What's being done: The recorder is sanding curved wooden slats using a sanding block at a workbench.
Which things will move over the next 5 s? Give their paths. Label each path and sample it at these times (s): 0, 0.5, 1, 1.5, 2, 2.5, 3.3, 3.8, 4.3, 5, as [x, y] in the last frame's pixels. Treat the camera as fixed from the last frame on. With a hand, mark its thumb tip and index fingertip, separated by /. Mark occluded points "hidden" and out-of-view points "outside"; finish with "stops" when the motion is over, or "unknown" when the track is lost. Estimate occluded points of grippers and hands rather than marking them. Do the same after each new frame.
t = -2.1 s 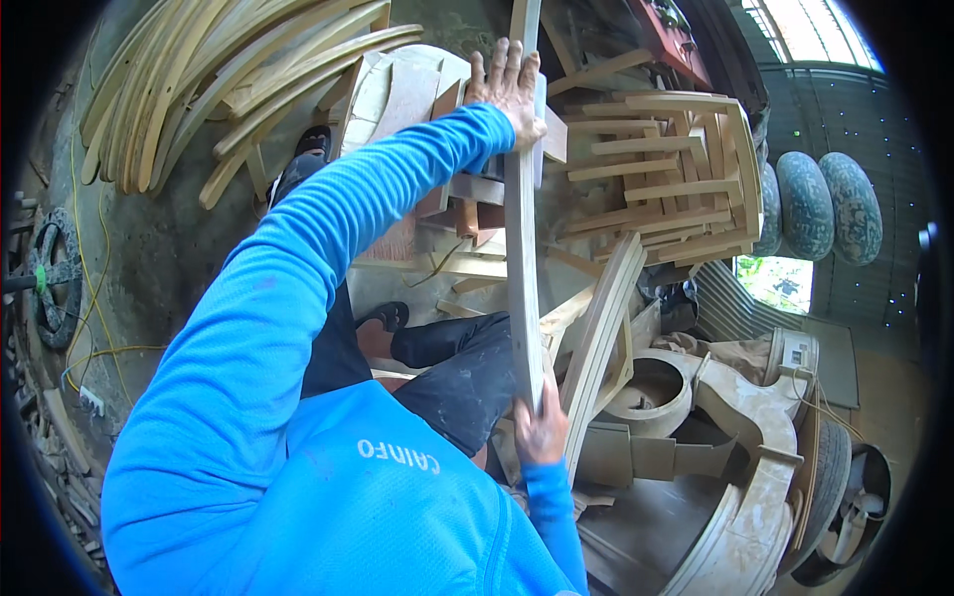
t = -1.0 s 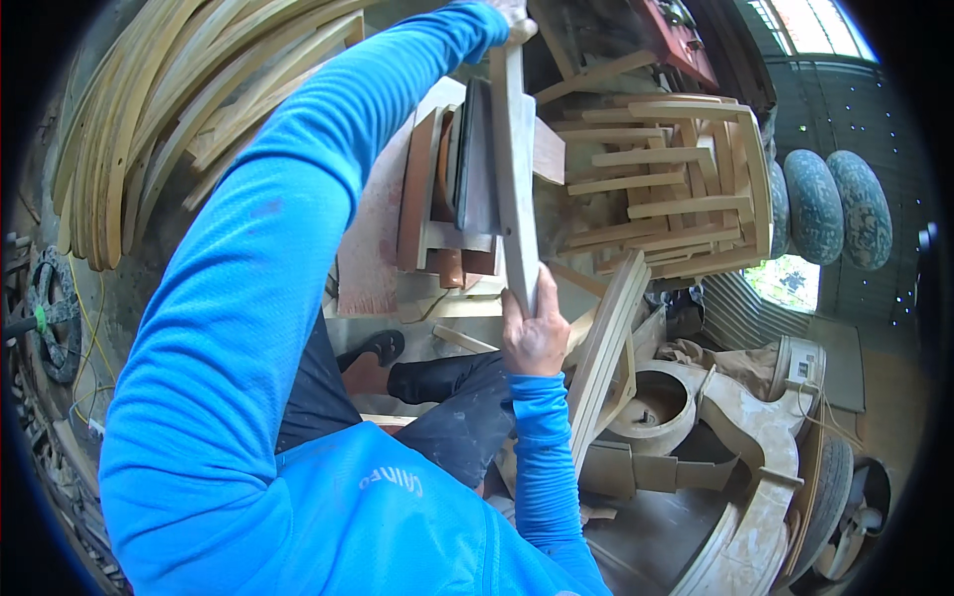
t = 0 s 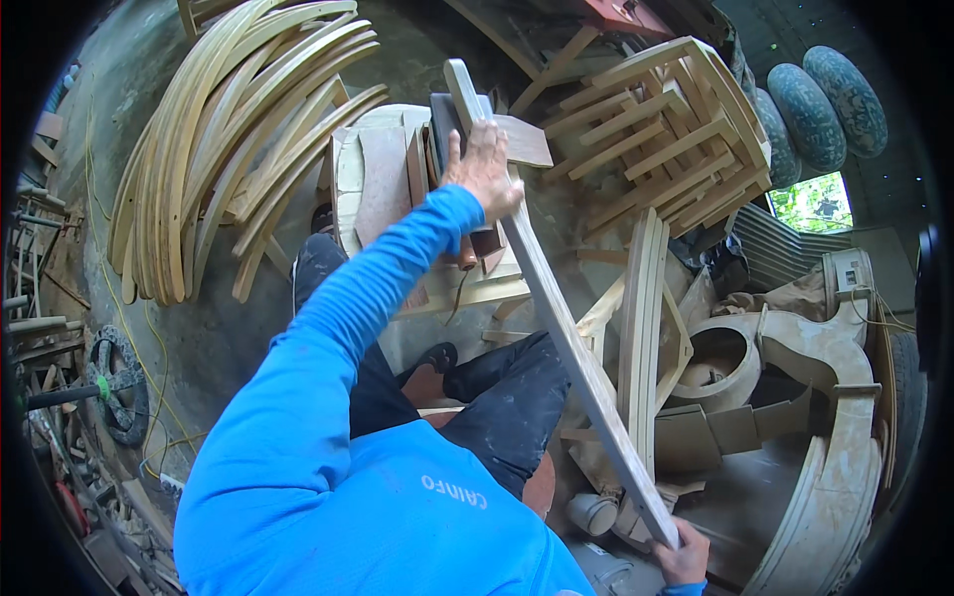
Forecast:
curved pale wooden slat: [546, 291] [525, 194] [444, 213] [528, 282] [502, 186] [475, 98] [484, 113] [542, 241] [517, 171] [467, 80]
left hand: [517, 184]/[498, 132] [465, 59]/[448, 21] [432, 31]/[407, 10] [522, 185]/[491, 125] [488, 115]/[461, 77] [459, 56]/[436, 38] [488, 93]/[464, 62] [540, 176]/[504, 117] [491, 103]/[466, 77] [461, 55]/[434, 36]
right hand: [652, 543]/[669, 514] [616, 402]/[636, 380] [556, 463]/[551, 438] [527, 470]/[541, 438] [524, 373]/[540, 345] [501, 184]/[512, 153] [499, 201]/[515, 172] [570, 471]/[592, 440] [573, 386]/[592, 348] [503, 149]/[512, 121]

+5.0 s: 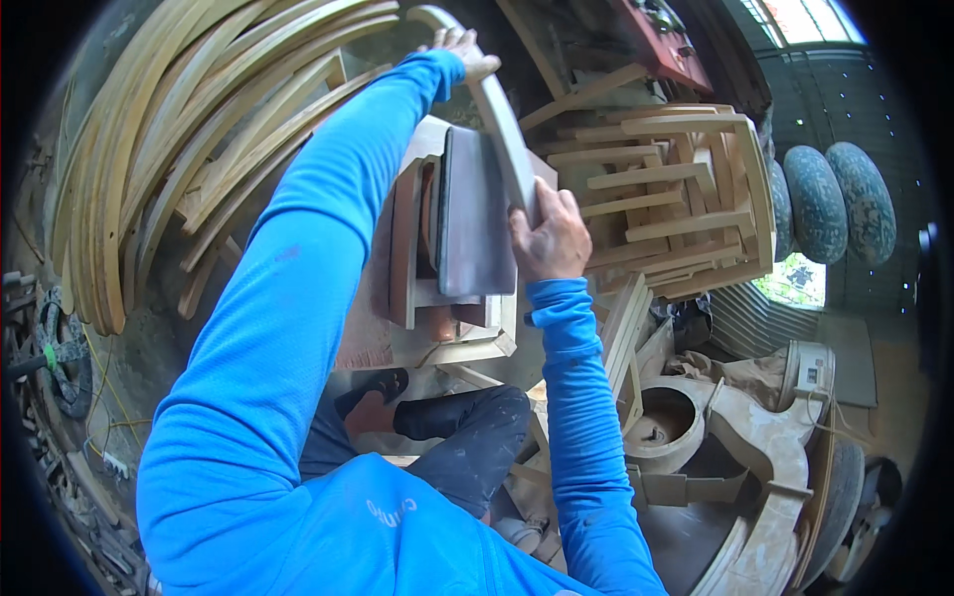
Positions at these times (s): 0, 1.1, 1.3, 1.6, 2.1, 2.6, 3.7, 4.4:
curved pale wooden slat: [495, 104] [515, 230] [492, 131] [518, 216] [563, 411] [554, 289] [635, 428] [674, 439]
left hand: [493, 66]/[468, 31] [523, 168]/[507, 110] [526, 181]/[510, 125] [534, 197]/[528, 150] [581, 397]/[576, 351] [565, 250]/[555, 196] [588, 310]/[639, 297] [670, 383]/[686, 394]
right hand: [518, 216]/[539, 183] [535, 421]/[553, 380] [518, 267]/[535, 226] [516, 373]/[552, 323] [506, 595]/[543, 566] [534, 495]/[564, 450] outside/[609, 592] [581, 546]/[616, 491]

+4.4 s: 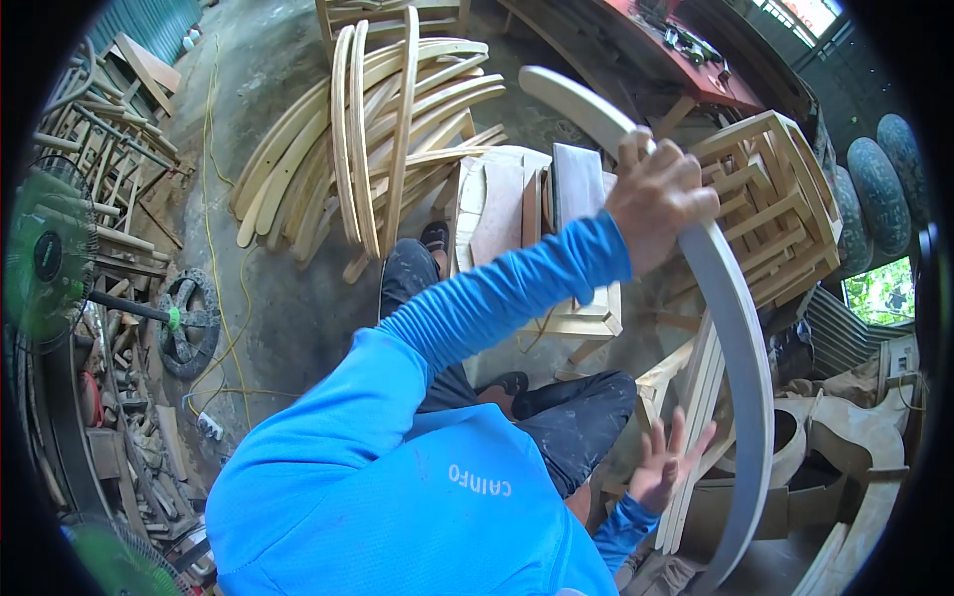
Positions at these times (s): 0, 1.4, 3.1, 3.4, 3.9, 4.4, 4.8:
curved pale wooden slat: [715, 268] [714, 329] [706, 337] [694, 336] [694, 322] [690, 321] [717, 335]
bunch of curved wooden slats: [367, 134] [332, 104] [326, 89] [322, 104] stops
curved tan wooden slat: hidden hidden hidden hidden [420, 149] [439, 141] [392, 176]
left hand: [693, 222]/[702, 220] [319, 187]/[293, 157] [319, 179]/[296, 160] [342, 176]/[322, 145] [338, 194]/[331, 148] [344, 228]/[338, 198] [307, 277]/[301, 259]
right hand: [679, 468]/[711, 423] [755, 457]/[765, 435] [742, 420]/[747, 401] [732, 435]/[738, 418] [736, 425]/[745, 407] [734, 415]/[737, 398] [750, 452]/[753, 434]

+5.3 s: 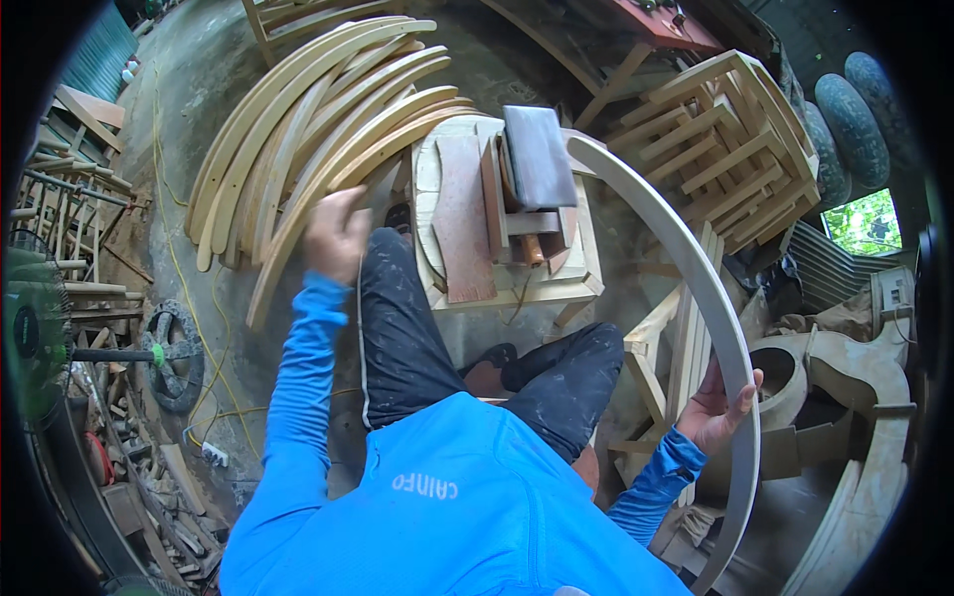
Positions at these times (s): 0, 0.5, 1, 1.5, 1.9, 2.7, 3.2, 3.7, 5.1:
curved pale wooden slat: [711, 295] [689, 260] [717, 211] [709, 179] [638, 220] [745, 179] [673, 93] [647, 63] [701, 236]
left hand: [361, 214]/[356, 193] [609, 189]/[621, 160] [630, 187]/[621, 162] [619, 155]/[614, 137] [582, 151]/[594, 129] [637, 174]/[624, 157] [627, 153]/[613, 137] [618, 126]/[599, 105] [627, 201]/[641, 174]
right hand: [752, 393]/[755, 369] [743, 375]/[757, 346] [834, 324]/[843, 289] [828, 266]/[837, 241] [661, 322]/[689, 299] [855, 225]/[850, 199] outside outside [788, 290]/[798, 275]

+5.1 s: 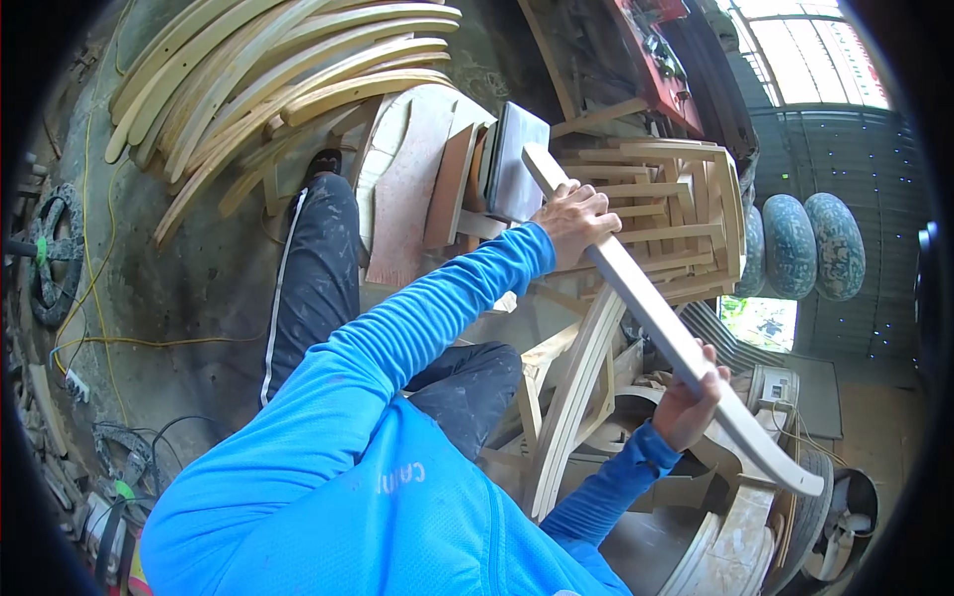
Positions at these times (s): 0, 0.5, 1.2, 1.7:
curved pale wooden slat: [650, 305] [583, 325] [602, 356] [562, 307]
left hand: [587, 245]/[614, 228] [542, 263]/[574, 222] [561, 322]/[574, 260] [572, 211]/[557, 179]
right hand: [711, 377]/[722, 367] [581, 375]/[601, 370] [616, 434]/[640, 419] [550, 340]/[572, 328]

